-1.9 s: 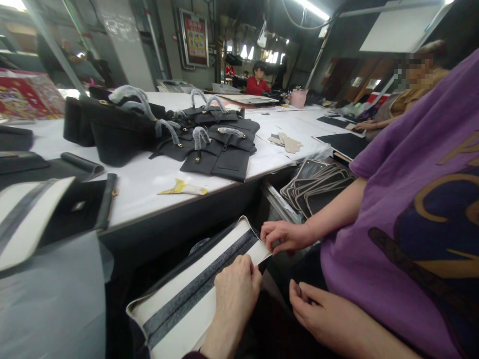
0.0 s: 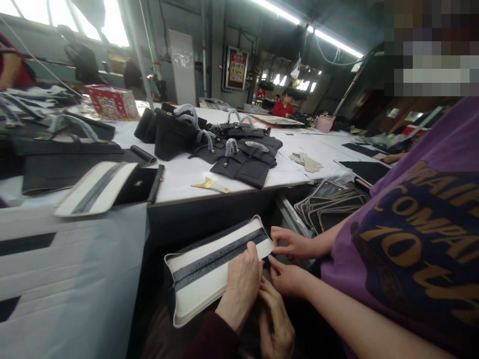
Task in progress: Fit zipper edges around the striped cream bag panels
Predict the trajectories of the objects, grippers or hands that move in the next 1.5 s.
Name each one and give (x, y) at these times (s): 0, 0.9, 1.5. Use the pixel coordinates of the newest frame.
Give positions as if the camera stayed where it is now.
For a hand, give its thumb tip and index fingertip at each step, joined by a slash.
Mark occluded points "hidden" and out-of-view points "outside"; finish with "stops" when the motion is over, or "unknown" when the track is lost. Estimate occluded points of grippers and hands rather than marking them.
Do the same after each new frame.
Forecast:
left hand: (258, 262)/(255, 256) (242, 271)/(243, 280) (228, 279)/(230, 289)
right hand: (275, 279)/(270, 279) (271, 278)/(256, 279) (249, 300)/(243, 275)

